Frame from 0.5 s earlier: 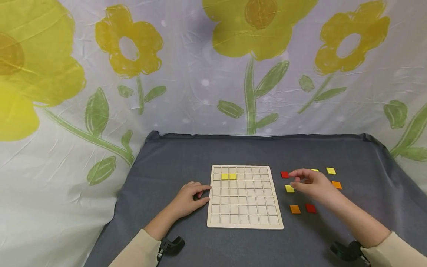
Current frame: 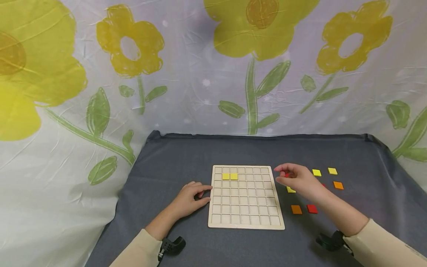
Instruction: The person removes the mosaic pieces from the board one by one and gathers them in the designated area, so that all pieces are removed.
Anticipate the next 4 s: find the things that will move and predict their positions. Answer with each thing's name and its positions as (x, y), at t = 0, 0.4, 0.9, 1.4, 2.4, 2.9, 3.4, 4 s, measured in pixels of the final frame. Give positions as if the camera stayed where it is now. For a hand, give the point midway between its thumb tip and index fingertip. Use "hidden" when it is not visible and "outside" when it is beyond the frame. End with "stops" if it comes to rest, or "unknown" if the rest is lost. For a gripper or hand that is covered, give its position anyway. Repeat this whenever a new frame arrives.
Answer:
yellow square mosaic tile: (234, 177) (234, 177) (234, 177) (234, 177) (234, 177) (234, 177) (234, 174) (245, 169)
right hand: (268, 174) (256, 171) (242, 172) (232, 176) (231, 176) (230, 176) (230, 174) (240, 170)

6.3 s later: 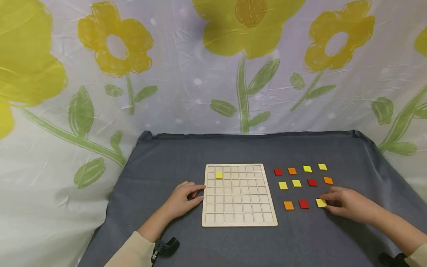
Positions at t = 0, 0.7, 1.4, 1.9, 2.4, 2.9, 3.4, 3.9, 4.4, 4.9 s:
right hand: (313, 204) (313, 203) (290, 185) (268, 178) (247, 175) (229, 175) (217, 177) (217, 175) stops

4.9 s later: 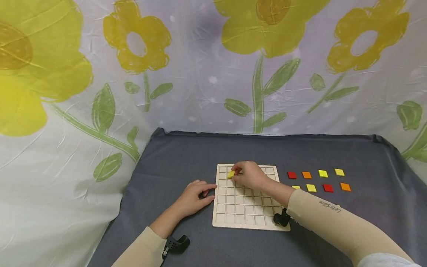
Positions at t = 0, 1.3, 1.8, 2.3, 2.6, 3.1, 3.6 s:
yellow square mosaic tile: (231, 174) (264, 161) (292, 168) (323, 174) (343, 178) (360, 198) hidden
right hand: (227, 174) (260, 161) (287, 167) (315, 172) (334, 178) (351, 195) unknown

